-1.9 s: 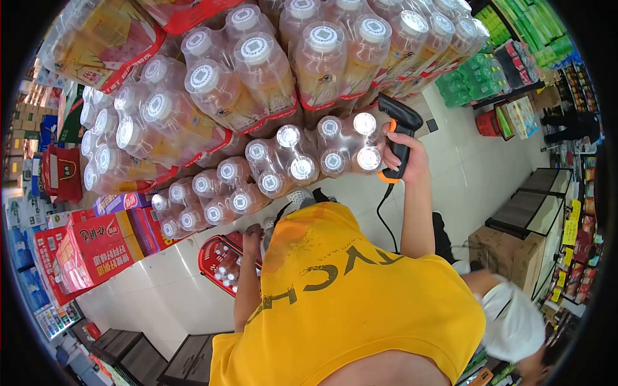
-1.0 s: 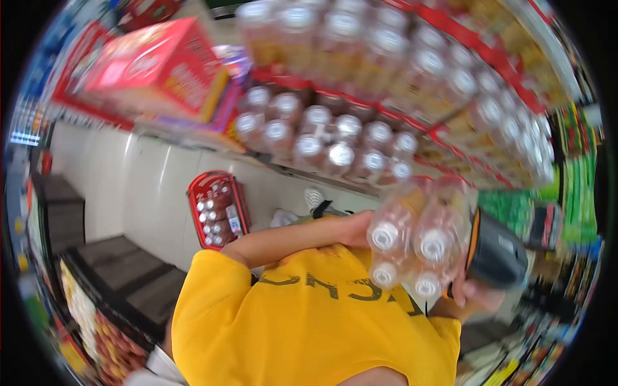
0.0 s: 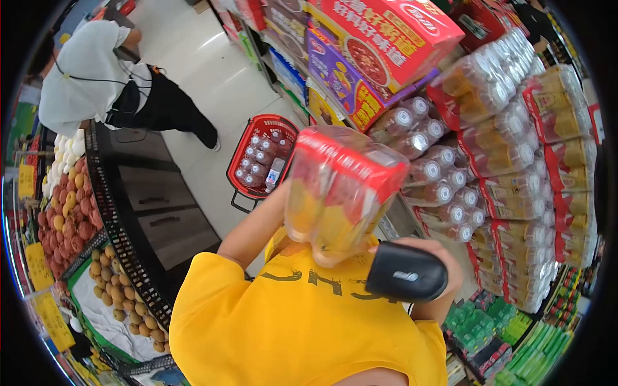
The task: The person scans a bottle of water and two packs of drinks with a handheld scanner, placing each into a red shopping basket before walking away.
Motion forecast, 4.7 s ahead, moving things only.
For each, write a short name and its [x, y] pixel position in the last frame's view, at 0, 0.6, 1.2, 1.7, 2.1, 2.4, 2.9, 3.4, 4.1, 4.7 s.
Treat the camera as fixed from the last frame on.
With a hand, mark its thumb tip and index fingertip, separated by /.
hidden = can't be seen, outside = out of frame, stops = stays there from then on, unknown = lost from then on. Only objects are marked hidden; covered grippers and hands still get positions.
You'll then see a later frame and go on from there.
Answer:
black and orange handheld barcode scanner: [407, 273] [440, 226] [391, 255] [331, 243] [332, 211] [341, 202] [369, 212] [384, 220] [375, 215] [382, 222]
shrink-wrapped four-pack of yellow drinks: [340, 193] [344, 202] [337, 190] [328, 195] [330, 186] [325, 200] [332, 210] [340, 213] [268, 218] [269, 231]
left hand: [348, 155]/[361, 157] [352, 164]/[355, 162] [346, 158]/[357, 163] [344, 181]/[354, 190] [334, 204]/[342, 214] [333, 188]/[341, 196] [319, 185]/[330, 195] [327, 191]/[319, 209] [258, 212]/[263, 216] [249, 230]/[255, 234]
right hand: [401, 286]/[399, 248] [438, 266]/[434, 228] [395, 283]/[386, 234] [339, 263]/[332, 235] [327, 234]/[327, 215] [331, 223]/[336, 206] [353, 225]/[357, 220] [375, 227]/[374, 225] [372, 225]/[371, 222] [378, 232]/[380, 228]

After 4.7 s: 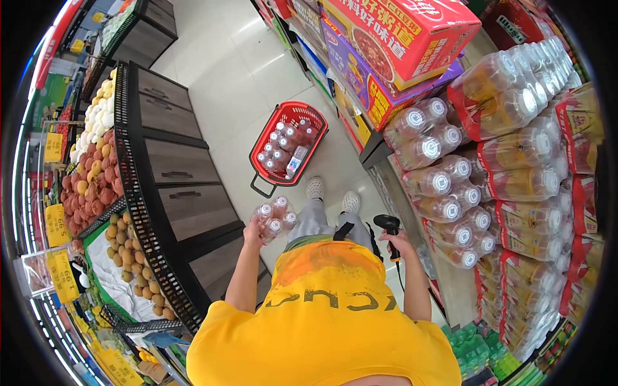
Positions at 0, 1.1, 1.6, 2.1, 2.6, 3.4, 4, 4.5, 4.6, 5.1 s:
black and orange handheld barcode scanner: [388, 228] [361, 226] [363, 215] [361, 220] [360, 233] [354, 240] [355, 230] stops
shrink-wrapped four-pack of yellow drinks: [274, 218] [258, 153] [260, 148] [254, 159] [250, 148] [260, 149] stops
left hand: [255, 215]/[260, 220] [243, 155]/[247, 156] [247, 150]/[252, 153] [237, 160]/[247, 159] [239, 150]/[244, 148] [249, 157]/[254, 157] [247, 157]/[255, 158] [241, 168]/[252, 173] [240, 175]/[251, 181] [250, 190]/[252, 196]
right hand: [381, 238]/[385, 234] [352, 230]/[351, 230] [356, 218]/[356, 219] [352, 223]/[352, 223] [351, 238]/[352, 238] [345, 244]/[348, 245] [345, 236]/[348, 236] [345, 234]/[348, 234] [345, 233]/[348, 233] [341, 232]/[341, 234]

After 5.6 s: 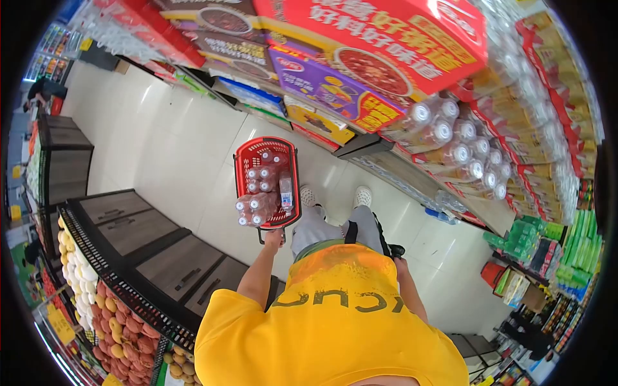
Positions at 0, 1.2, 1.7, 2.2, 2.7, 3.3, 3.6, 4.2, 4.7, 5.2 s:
black and orange handheld barcode scanner: [396, 251] [497, 224] [518, 193] [522, 217] [496, 280] [543, 275] [542, 268] [497, 282] [479, 268] [455, 258]
shrink-wrapped four-pack of yellow drinks: [484, 177] [484, 177] [485, 175] [495, 202] [485, 232] [492, 266] [486, 271] [462, 243] [437, 242] [414, 227]
left hand: [281, 229]/[284, 233] [376, 216]/[374, 217] [405, 213]/[405, 215] [468, 206]/[464, 218] [512, 225]/[510, 222] [523, 262]/[522, 244] [517, 262]/[516, 245] [492, 237]/[490, 227] [463, 239]/[462, 224] [439, 232]/[440, 214]
right hand: [391, 257]/[389, 258] [492, 233]/[492, 229] [514, 200]/[513, 193] [515, 225]/[515, 219] [498, 294]/[498, 278] [536, 293]/[539, 277] [535, 287]/[537, 274] [497, 294]/[496, 277] [481, 281]/[476, 262] [457, 276]/[450, 258]

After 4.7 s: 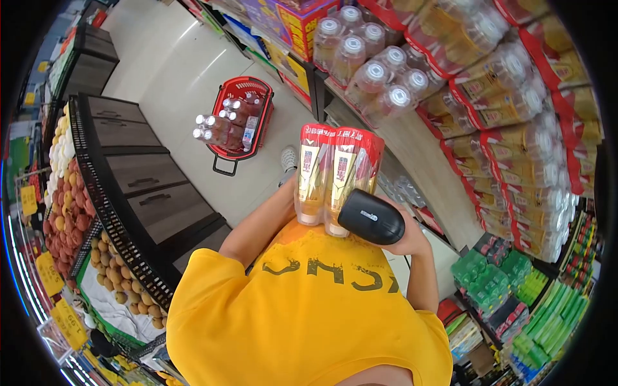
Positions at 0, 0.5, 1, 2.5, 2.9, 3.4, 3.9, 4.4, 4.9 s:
black and orange handheld barcode scanner: [371, 217] [320, 170] [313, 145] [312, 115] [288, 97] [252, 58] [244, 51] [218, 68] [210, 78]
shrink-wrapped four-pack of yellow drinks: [337, 179] [311, 148] [303, 138] [293, 146] [272, 127] [245, 102] [248, 92] [232, 98] [229, 104]
left hand: [352, 163]/[366, 156] [317, 138]/[334, 130] [303, 138]/[323, 125] [254, 118]/[257, 137] [228, 107]/[228, 125] [217, 90]/[214, 102] [225, 83]/[221, 94] [217, 93]/[216, 102] [214, 98]/[212, 107]
right hand: [370, 241]/[367, 206] [318, 197]/[314, 167] [306, 175]/[303, 139] [300, 130]/[302, 126] [281, 110]/[281, 108] [248, 67]/[248, 69] [241, 57]/[243, 60] [217, 73]/[221, 74] [210, 85]/[214, 82]

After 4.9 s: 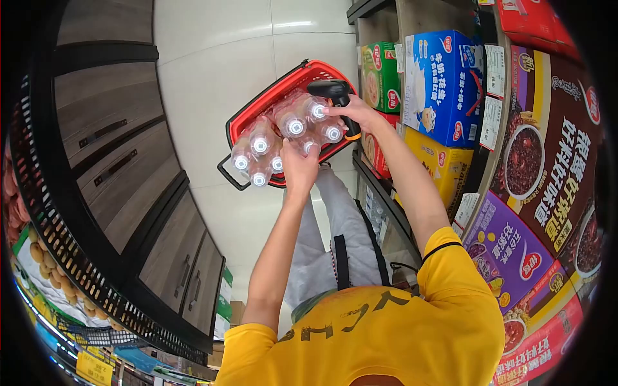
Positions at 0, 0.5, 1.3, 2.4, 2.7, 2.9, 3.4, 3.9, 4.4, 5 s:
black and orange handheld barcode scanner: [332, 94] [326, 96] [397, 216] [358, 299] [349, 303] [344, 313] [326, 323] [316, 334] [312, 337] [380, 347]
clear water bottle with blue and white label: hidden hidden hidden hidden hidden hidden hidden hidden [378, 311] [382, 366]
left hand: [315, 147]/[293, 140] [308, 161]/[283, 141] [279, 196]/[236, 172] [318, 292]/[308, 278] [322, 287]/[317, 273] [312, 284]/[307, 273] [318, 288]/[317, 278] [378, 311]/[385, 305] [378, 313]/[382, 307] [377, 370]/[377, 369]
right hand: [325, 114]/[332, 110] [316, 115]/[324, 110] [390, 222]/[391, 223] [352, 302]/[353, 301] [343, 305]/[341, 305] [337, 314]/[335, 315] [320, 323]/[318, 324] [314, 334]/[311, 335] [310, 336]/[308, 337] [373, 352]/[373, 348]

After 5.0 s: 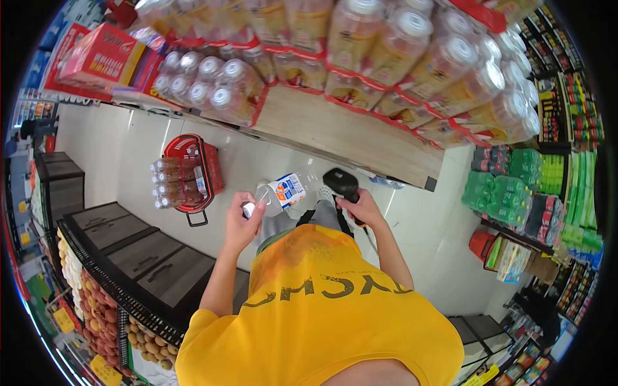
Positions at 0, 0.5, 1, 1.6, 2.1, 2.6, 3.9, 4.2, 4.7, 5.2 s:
black and orange handheld barcode scanner: [342, 185] [258, 145] [220, 136] [161, 170] [141, 199] [159, 186] [246, 199] [241, 197] [308, 205] [353, 244]
clear water bottle with blue and white label: [283, 193] [235, 190] [220, 182] [160, 169] [157, 167] [201, 203] [194, 183] stops
left hand: [263, 204]/[254, 203] [191, 232]/[180, 225] [159, 236]/[152, 212] [144, 202]/[134, 182] [138, 198]/[138, 180] [198, 213]/[191, 211] [195, 188]/[182, 188] [207, 201]/[194, 203] [228, 224]/[224, 223] [341, 167]/[339, 156]
right hand: [340, 200]/[342, 198] [258, 173]/[249, 147] [210, 165]/[217, 141] [159, 193]/[165, 180] [144, 224]/[146, 212] [160, 208]/[164, 198] [240, 212]/[245, 210] [236, 212]/[242, 212] [302, 219]/[311, 214] [342, 248]/[345, 251]

